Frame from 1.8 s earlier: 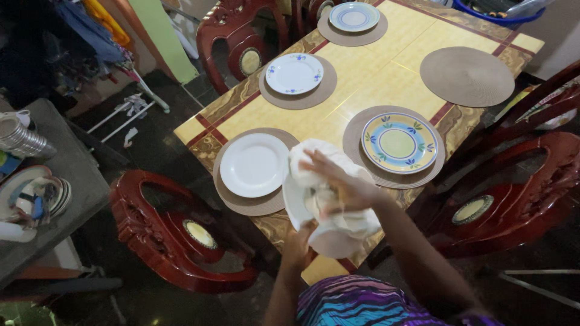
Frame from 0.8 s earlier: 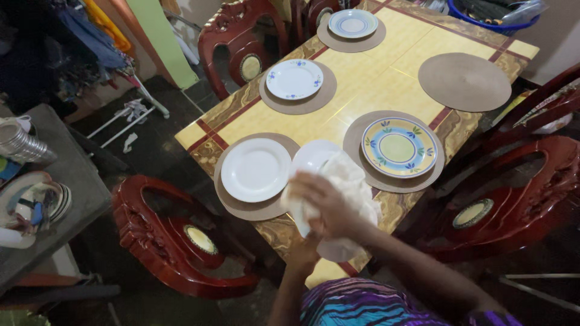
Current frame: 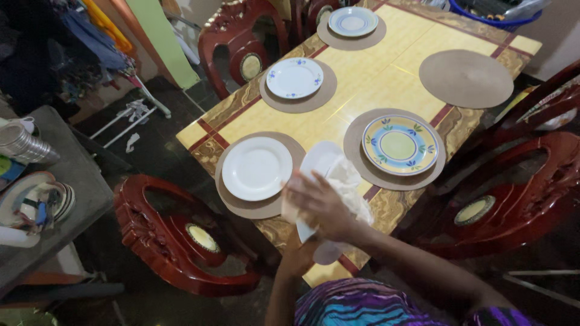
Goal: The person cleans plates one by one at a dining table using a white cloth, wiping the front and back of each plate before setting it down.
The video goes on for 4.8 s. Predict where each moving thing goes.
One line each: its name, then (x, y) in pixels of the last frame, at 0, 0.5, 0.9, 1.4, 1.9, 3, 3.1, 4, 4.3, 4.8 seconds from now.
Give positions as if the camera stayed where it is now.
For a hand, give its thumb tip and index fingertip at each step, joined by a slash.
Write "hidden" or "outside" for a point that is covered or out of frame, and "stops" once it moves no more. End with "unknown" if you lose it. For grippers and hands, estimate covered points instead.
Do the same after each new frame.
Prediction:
white oval platter: (324, 201) (317, 199) (328, 206) (329, 203) (310, 193) (330, 170) (343, 185) (325, 179) (329, 205) (306, 208)
white cloth: (341, 192) (350, 190) (360, 169) (351, 180) (348, 207) (364, 190) (372, 188) (369, 206) (359, 179) (343, 212)
left hand: (324, 238)/(327, 229) (322, 241)/(321, 228) (318, 256)/(321, 223) (322, 246)/(323, 223) (315, 242)/(314, 215) (299, 210)/(273, 207) (299, 223)/(274, 196) (298, 219)/(294, 198) (300, 226)/(309, 216) (290, 234)/(291, 219)
right hand: (302, 211)/(288, 190) (327, 144)/(320, 133) (319, 171)/(313, 157) (300, 187)/(284, 171) (326, 182)/(326, 148) (391, 135)/(379, 132) (406, 137)/(392, 134) (303, 226)/(284, 194) (302, 170)/(290, 146) (338, 177)/(339, 168)

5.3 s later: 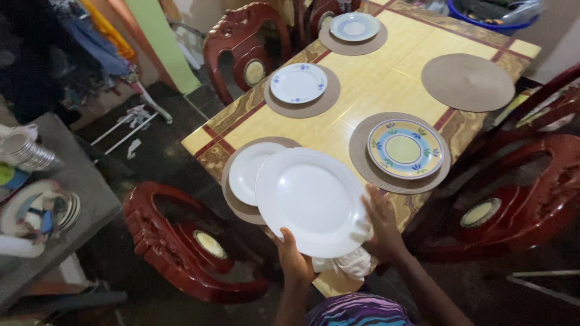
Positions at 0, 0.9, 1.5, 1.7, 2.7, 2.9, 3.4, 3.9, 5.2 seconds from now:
white oval platter: (313, 202) (349, 198) (364, 239) (374, 238) (483, 215) (488, 201) (489, 179) (513, 162) outside
left hand: (283, 232)/(285, 215) (323, 254)/(271, 197) (341, 275)/(361, 259) (351, 279)/(373, 261) (478, 252)/(494, 234) (480, 237)/(499, 220) (480, 211)/(501, 199) (508, 191)/(527, 179) outside
right hand: (351, 234)/(363, 196) (364, 242)/(359, 223) (376, 284)/(371, 267) (394, 287)/(384, 265) (515, 253)/(499, 235) (523, 239)/(507, 221) (517, 210)/(502, 196) (538, 198)/(525, 178) outside

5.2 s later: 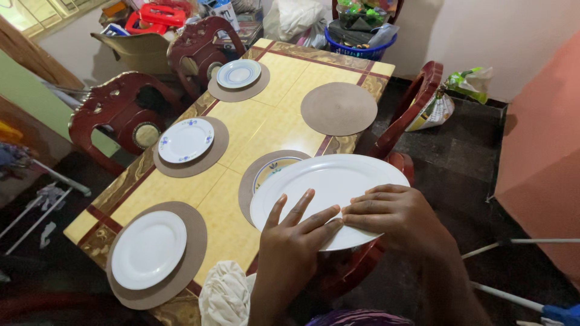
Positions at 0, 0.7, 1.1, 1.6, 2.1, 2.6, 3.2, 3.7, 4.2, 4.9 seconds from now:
white oval platter: (329, 202) (335, 185) (370, 160) (395, 151) (390, 149) (385, 150) (416, 106) (427, 91) (418, 84) (411, 81)
left hand: (326, 233)/(339, 220) (334, 216)/(345, 204) (375, 187)/(384, 176) (418, 183)/(410, 165) (397, 172)/(402, 162) (391, 173)/(397, 164) (424, 126)/(428, 117) (454, 115)/(444, 98) (428, 103)/(432, 91) (416, 100)/(423, 88)
right hand: (355, 228)/(345, 217) (364, 209)/(351, 199) (399, 184)/(387, 173) (422, 172)/(409, 163) (417, 174)/(406, 160) (412, 174)/(400, 161) (440, 122)/(429, 115) (451, 104)/(440, 99) (447, 98)/(432, 90) (437, 95)/(426, 89)

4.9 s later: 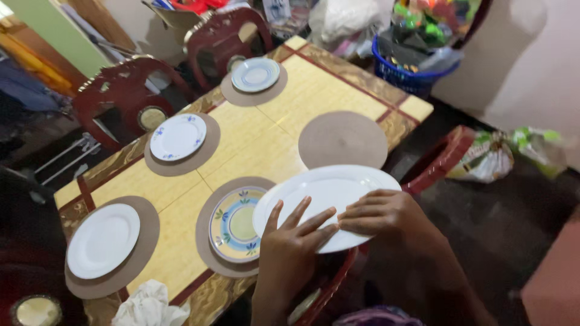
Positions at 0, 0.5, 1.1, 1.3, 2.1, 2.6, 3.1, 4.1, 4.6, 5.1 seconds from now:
white oval platter: (327, 208) (381, 166) (401, 153) (397, 149) (399, 127) (427, 102) (434, 99) (427, 102) (447, 76) (454, 73)
left hand: (320, 238)/(335, 226) (384, 201)/(395, 181) (397, 181)/(416, 165) (395, 174)/(412, 161) (420, 161)/(412, 136) (428, 124)/(441, 109) (436, 119)/(451, 105) (424, 118)/(439, 108) (450, 92)/(462, 81) (458, 92)/(470, 78)
right hand: (356, 238)/(342, 227) (409, 184)/(400, 177) (428, 167)/(416, 164) (426, 168)/(411, 161) (429, 146)/(415, 136) (452, 112)/(442, 108) (460, 108)/(451, 104) (448, 110)/(440, 108) (474, 83)/(461, 81) (479, 78)/(469, 77)

